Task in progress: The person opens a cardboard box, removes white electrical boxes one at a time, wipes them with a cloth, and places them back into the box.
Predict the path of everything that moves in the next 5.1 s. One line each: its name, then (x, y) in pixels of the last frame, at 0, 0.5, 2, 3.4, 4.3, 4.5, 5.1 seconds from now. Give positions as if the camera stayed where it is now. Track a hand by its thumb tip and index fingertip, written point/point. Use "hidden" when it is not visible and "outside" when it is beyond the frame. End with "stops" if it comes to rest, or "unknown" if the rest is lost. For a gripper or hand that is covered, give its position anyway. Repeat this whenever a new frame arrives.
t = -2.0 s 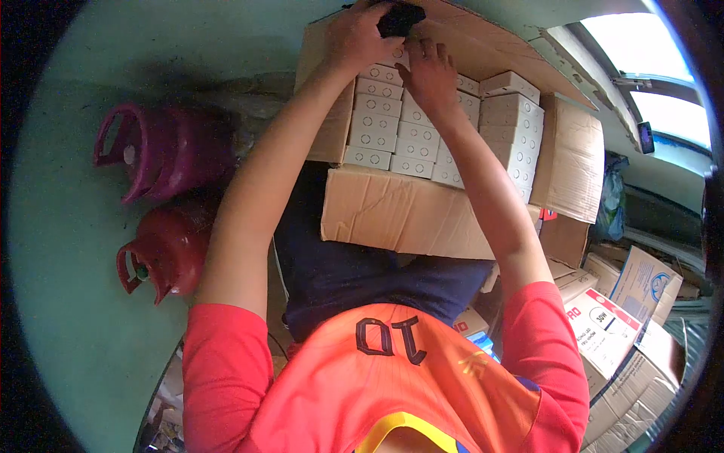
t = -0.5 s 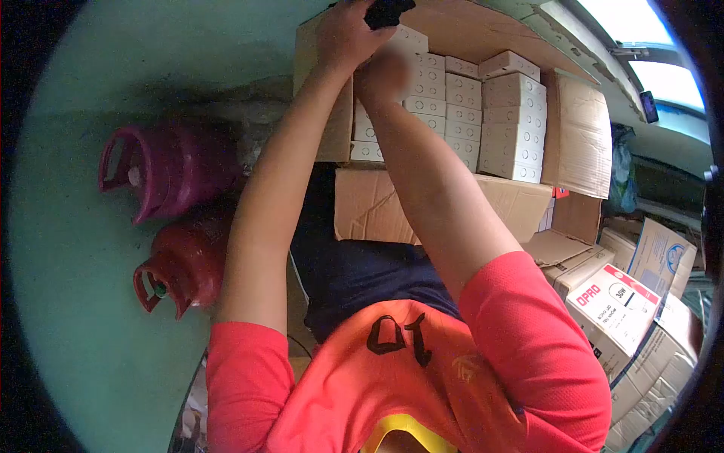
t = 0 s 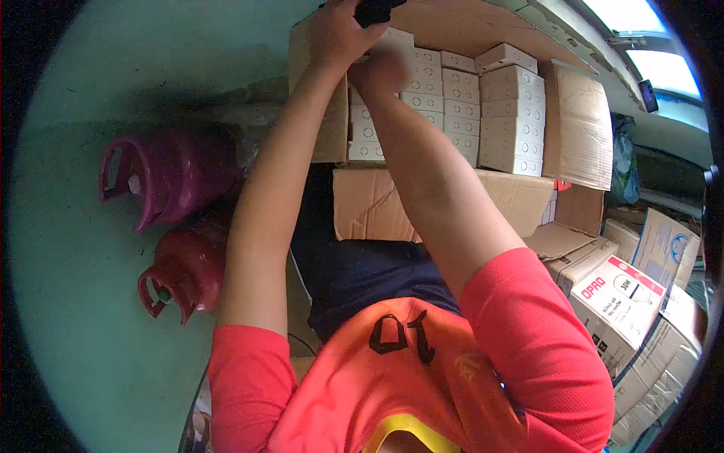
white plastic electrical box: (360, 114) (360, 114) (360, 114) (360, 114) (360, 114) (360, 114) (379, 110)
white plastic electrical box: (394, 42) (393, 41) (391, 46) (383, 47) (378, 51) stops
right hand: (353, 56)/(395, 57) (363, 43)/(417, 44) (348, 50)/(381, 33) (347, 61)/(387, 33) (383, 93)/(389, 75) (375, 101)/(400, 85) (345, 97)/(396, 75)

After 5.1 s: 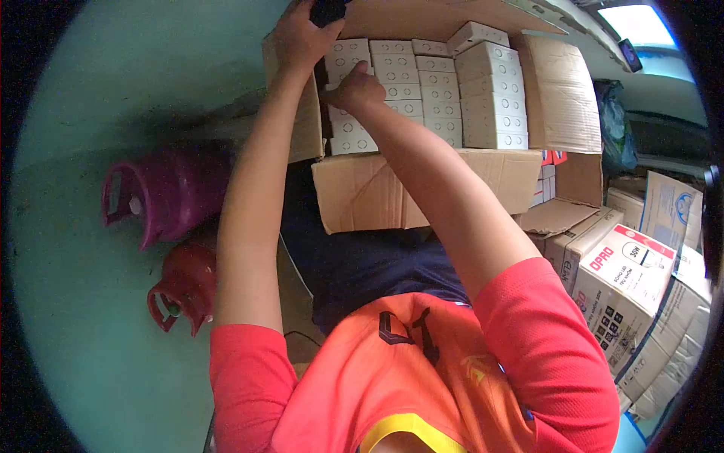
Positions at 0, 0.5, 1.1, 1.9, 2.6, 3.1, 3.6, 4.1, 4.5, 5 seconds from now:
black cloth: (328, 10) (334, 12) (389, 187) (503, 267) (553, 264) (511, 259) (491, 268) (510, 270) (558, 263) (499, 299)
white plastic electrical box: (348, 104) (393, 94) (546, 265) (554, 262) (509, 273) (507, 291) (501, 288) (501, 290) (489, 269) (506, 264)
left hand: (339, 19)/outside (344, 22)/outside (384, 198)/(377, 170) (507, 284)/(504, 219) (435, 217)/(485, 200) (459, 238)/(492, 225) (462, 236)/(494, 221) (463, 230)/(498, 222) (449, 217)/(482, 214) (475, 209)/(482, 206)
right hand: (320, 98)/(368, 70) (386, 98)/(432, 57) (543, 275)/(572, 230) (554, 274)/(554, 224) (561, 272)/(577, 238) (517, 265)/(530, 257) (490, 288)/(495, 281) (514, 279)/(521, 264) (578, 261)/(571, 238) (493, 305)/(509, 291)

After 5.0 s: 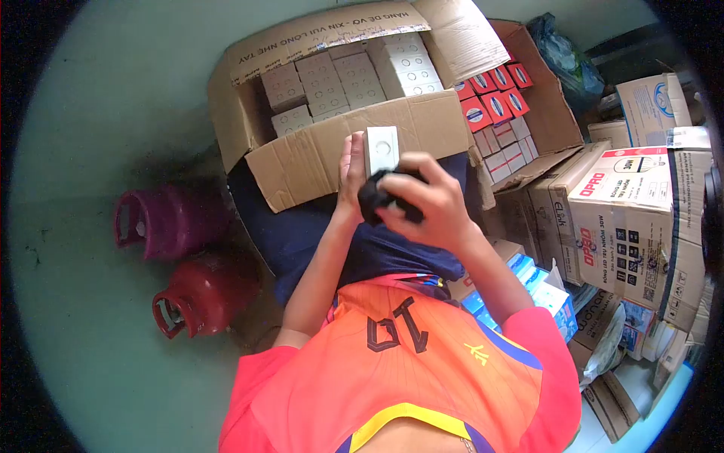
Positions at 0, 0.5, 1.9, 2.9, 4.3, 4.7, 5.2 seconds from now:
black cloth: (387, 197) (389, 181) (458, 156) (308, 123) (398, 125) (382, 138) (370, 128)
white plastic electrical box: (382, 161) (382, 183) (389, 210) (417, 175) (416, 172) (405, 193) (408, 149)
left hand: (353, 135)/(374, 137) (348, 135)/(376, 142) (364, 164)/(378, 132) (336, 145)/(332, 122) (406, 140)/(385, 109) (408, 162)/(393, 137) (407, 146)/(382, 124)
right hand: (389, 208)/(390, 182) (391, 185)/(392, 165) (489, 148)/(471, 124) (430, 163)/(405, 155) (432, 146)/(425, 135) (417, 147)/(424, 140) (442, 141)/(437, 124)

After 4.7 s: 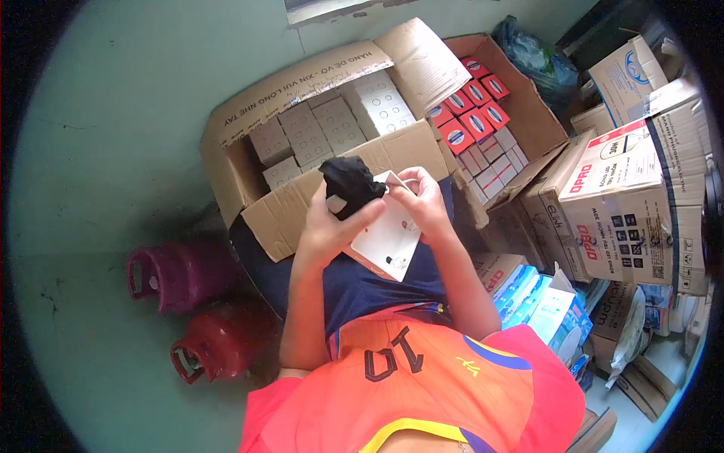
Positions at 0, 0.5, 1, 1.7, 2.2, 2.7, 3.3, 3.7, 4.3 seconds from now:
black cloth: (351, 186) (337, 179) (400, 199) (384, 183) (391, 203) (378, 161) (400, 151) (395, 172) (383, 165)
white plastic electrical box: (386, 230) (380, 189) (398, 173) (384, 187) (388, 164) (358, 221) (365, 199) (360, 197) (357, 201)
left hand: (376, 204)/(361, 182) (373, 189)/(348, 173) (398, 210)/(387, 179) (375, 204)/(370, 167) (392, 208)/(380, 182) (369, 197)/(358, 171) (352, 197)/(343, 189) (344, 196)/(344, 183) (344, 201)/(340, 187)
right hand: (389, 186)/(397, 177) (409, 177)/(405, 160) (423, 174)/(420, 154) (398, 180)/(397, 158) (409, 165)/(408, 143) (376, 196)/(360, 186) (417, 180)/(395, 162) (373, 195)/(395, 170) (373, 183)/(378, 163)

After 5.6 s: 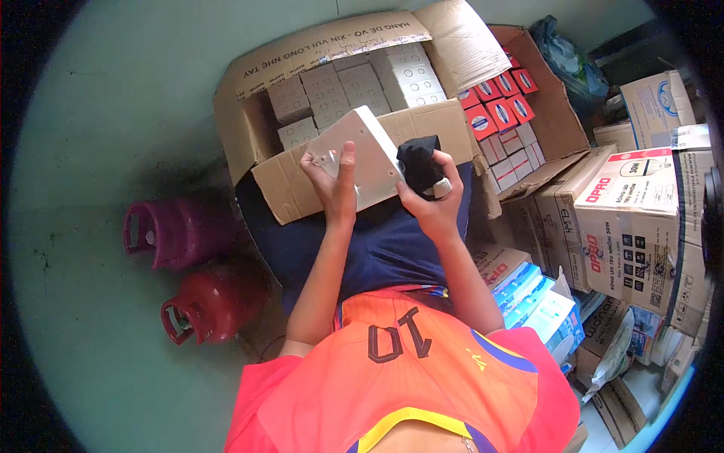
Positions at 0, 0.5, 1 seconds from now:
black cloth: (421, 164) (403, 176) (377, 157)
left hand: (347, 144)/(318, 143) (336, 142)/(358, 138) (352, 143)/(359, 131)
right hand: (400, 182)/(421, 154) (384, 203)/(404, 171) (376, 178)/(373, 155)

